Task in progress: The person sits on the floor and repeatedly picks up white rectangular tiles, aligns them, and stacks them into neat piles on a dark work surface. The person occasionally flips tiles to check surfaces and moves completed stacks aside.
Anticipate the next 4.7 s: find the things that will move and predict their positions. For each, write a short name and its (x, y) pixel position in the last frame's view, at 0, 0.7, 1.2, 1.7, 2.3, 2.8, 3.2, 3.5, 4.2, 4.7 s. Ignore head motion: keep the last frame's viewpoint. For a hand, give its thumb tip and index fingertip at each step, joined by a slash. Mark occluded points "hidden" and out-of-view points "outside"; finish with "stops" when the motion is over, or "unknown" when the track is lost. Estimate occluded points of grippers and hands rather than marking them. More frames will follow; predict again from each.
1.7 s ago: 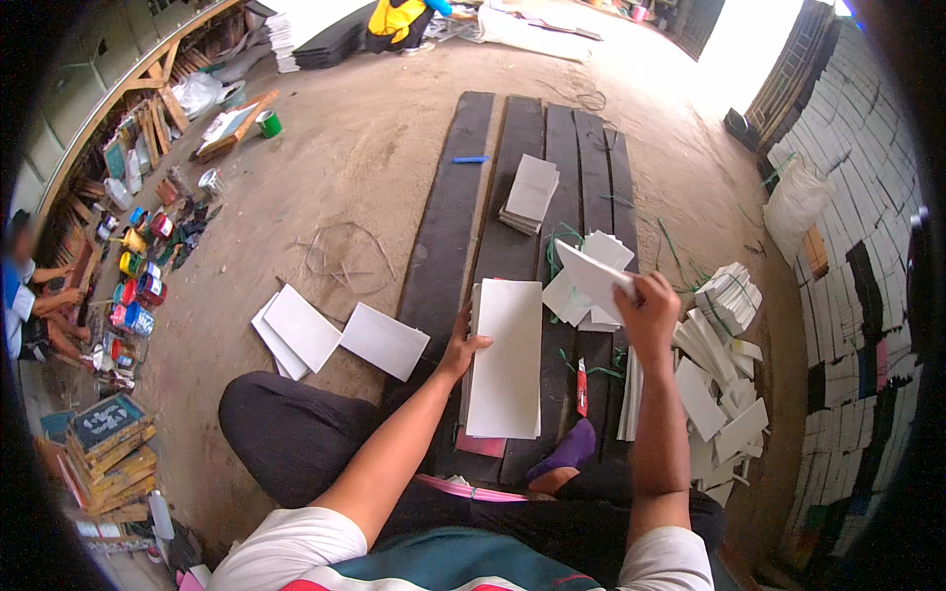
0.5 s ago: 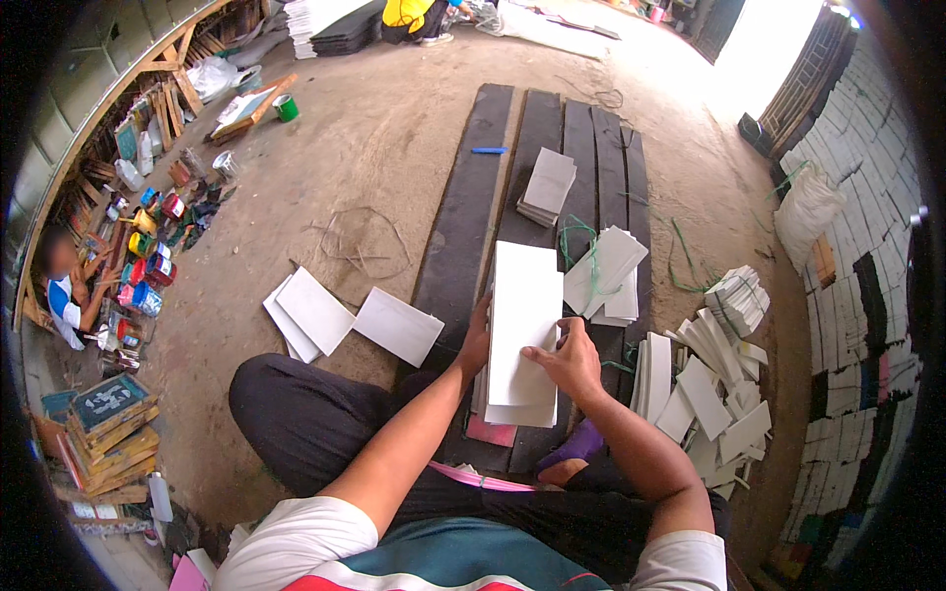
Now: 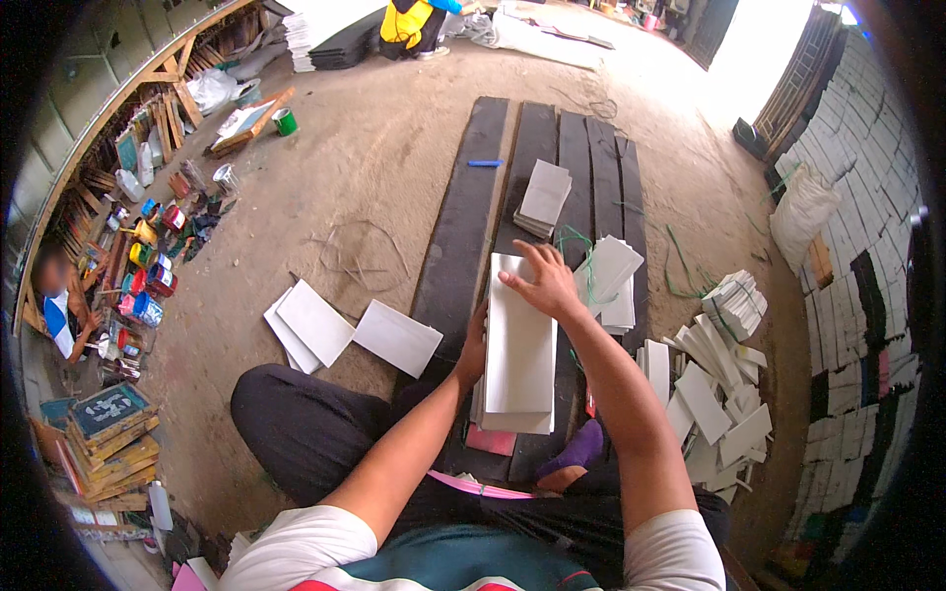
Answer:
white rectangular tile: (522, 332) (519, 354) (515, 359) (505, 367) (509, 362) (510, 359) (511, 363) (494, 366) hidden hidden
white rectangular tile: (608, 272) (608, 272) (608, 272) (608, 272) (625, 257) (633, 288) (549, 306) (535, 335) (521, 354) (533, 346)
left hand: (506, 329)/(491, 300) (504, 331)/(489, 301) (509, 340)/(489, 293) (497, 350)/(478, 307) (502, 346)/(484, 301) (503, 340)/(485, 295) (507, 333)/(489, 291) (497, 330)/(486, 292) (483, 315)/(483, 303) (505, 342)/(484, 293)
right hand: (503, 280)/(521, 244) (519, 306)/(524, 274) (529, 284)/(526, 271) (549, 320)/(547, 305) (603, 303)/(601, 284) (680, 269)/(672, 263) (584, 352)/(599, 307) (556, 341)/(582, 312) (542, 350)/(564, 320) (586, 311)/(603, 325)

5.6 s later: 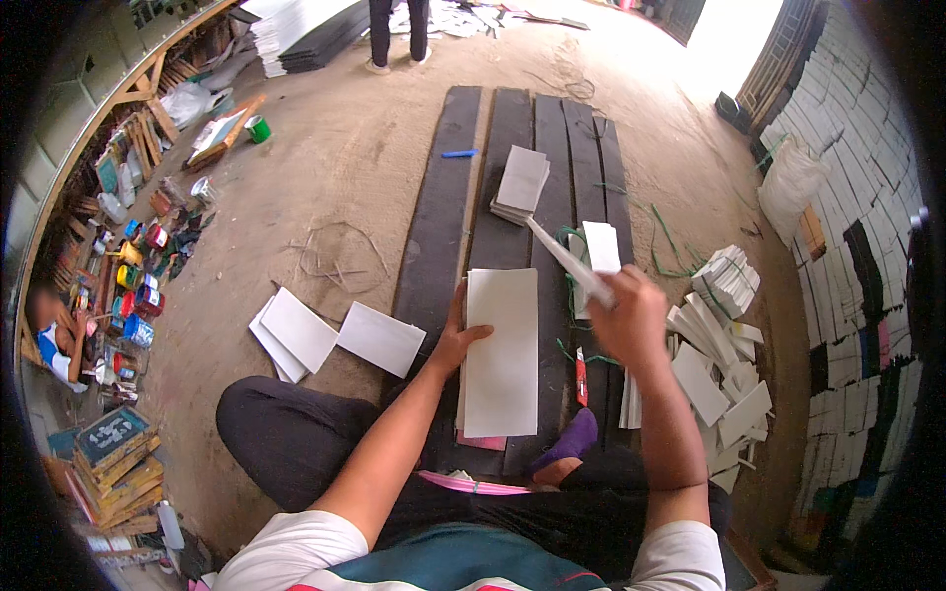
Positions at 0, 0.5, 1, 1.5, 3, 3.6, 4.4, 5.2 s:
white rectangular tile: (501, 352) (507, 412) (503, 426) (477, 367) hidden hidden hidden hidden
white rectangular tile: (571, 263) (488, 339) (489, 337) (519, 340) (513, 337) stops
green plastic twine: (575, 259) (575, 259) (575, 259) (575, 259) (575, 259) (577, 227) (672, 268) (672, 268)
narrow white tile: (602, 251) (602, 251) (602, 251) (602, 251) (602, 251) (602, 251) (629, 252) (649, 267)
left hand: (489, 330)/(465, 282) (495, 326)/(482, 284) (497, 326)/(490, 288) (479, 320)/(467, 285) (485, 337)/(465, 303) stops
right hand: (597, 305)/(598, 277) (475, 384)/(504, 330) (492, 364)/(542, 312) (534, 341)/(557, 307) (563, 299)/(576, 281) (618, 231)/(615, 233) (610, 287)/(624, 277) (575, 302)/(607, 284)

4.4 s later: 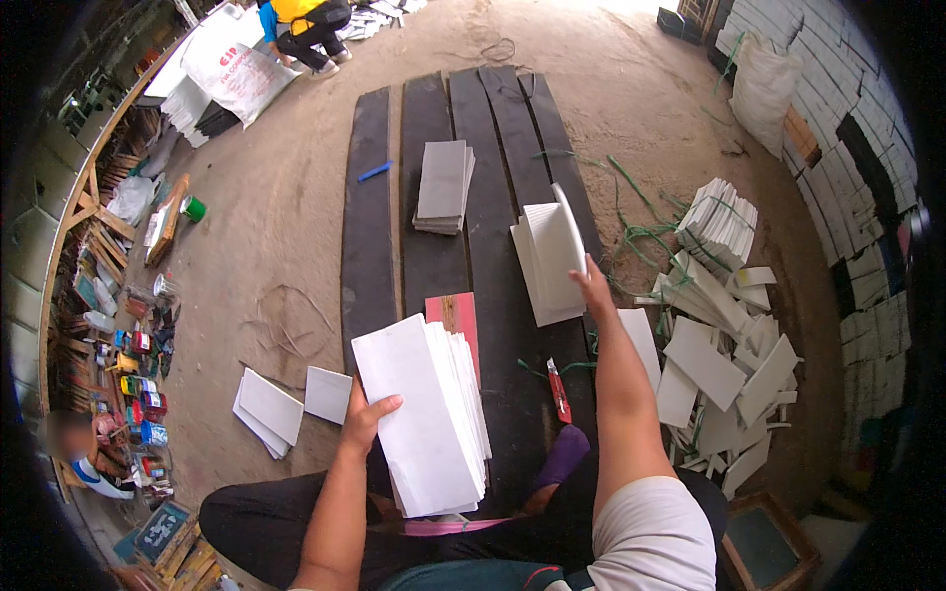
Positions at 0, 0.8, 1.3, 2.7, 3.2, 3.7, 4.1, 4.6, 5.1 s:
narrow white tile: (569, 232) (589, 254) (589, 254) hidden hidden hidden hidden hidden hidden
narrow white tile: (550, 257) (540, 254) (543, 254) (583, 256) stops
white tile with faint streaks: hidden hidden hidden (442, 377) (434, 397) (427, 409) (416, 419) (423, 407) (415, 417)
left hand: (396, 402)/(379, 361) (391, 403)/(375, 363) (392, 403)/(376, 363) (406, 380)/(393, 335) (372, 365)/(384, 341) (398, 398)/(389, 359) (389, 408)/(380, 370) (394, 395)/(386, 357) (388, 405)/(382, 367)
right hand: (563, 274)/(580, 254) (528, 302)/(560, 269) (565, 286)/(592, 262) (488, 418)/(481, 338) (472, 445)/(481, 376) (501, 329)/(528, 304) (531, 305)/(545, 272) (568, 317)/(558, 284) (561, 334)/(566, 282)

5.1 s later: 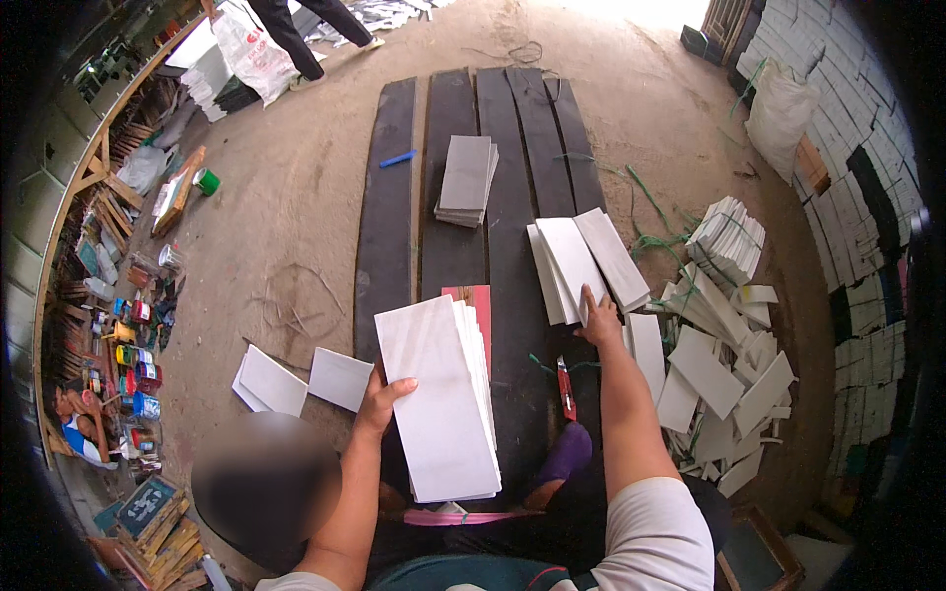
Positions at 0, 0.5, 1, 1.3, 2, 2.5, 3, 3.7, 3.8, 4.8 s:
white tile with brown smudge: (572, 266) (577, 225) (474, 355) (473, 362) (448, 393) (438, 400) (435, 401) (437, 412) (436, 414) hidden
white rectangular tile: hidden (550, 283) (550, 283) (550, 283) (550, 283) (564, 265) (562, 251) (474, 362) (474, 366) (463, 383)
left hand: (412, 383)/(406, 345) (425, 374)/(386, 310) (427, 363)/(392, 306) (419, 346)/(394, 306) (424, 364)/(415, 322) (414, 383)/(394, 327) (414, 386)/(397, 336) (432, 374)/(401, 316) (433, 375)/(402, 315) (405, 341)/(413, 315)
right hand: (577, 334)/(588, 283) (600, 275)/(600, 258) (520, 402)/(525, 372) (501, 381)/(518, 336) (483, 405)/(499, 366) (546, 326)/(580, 286) (584, 307)/(588, 270) (513, 397)/(521, 362) (511, 412)/(519, 381) (486, 383)/(503, 338)

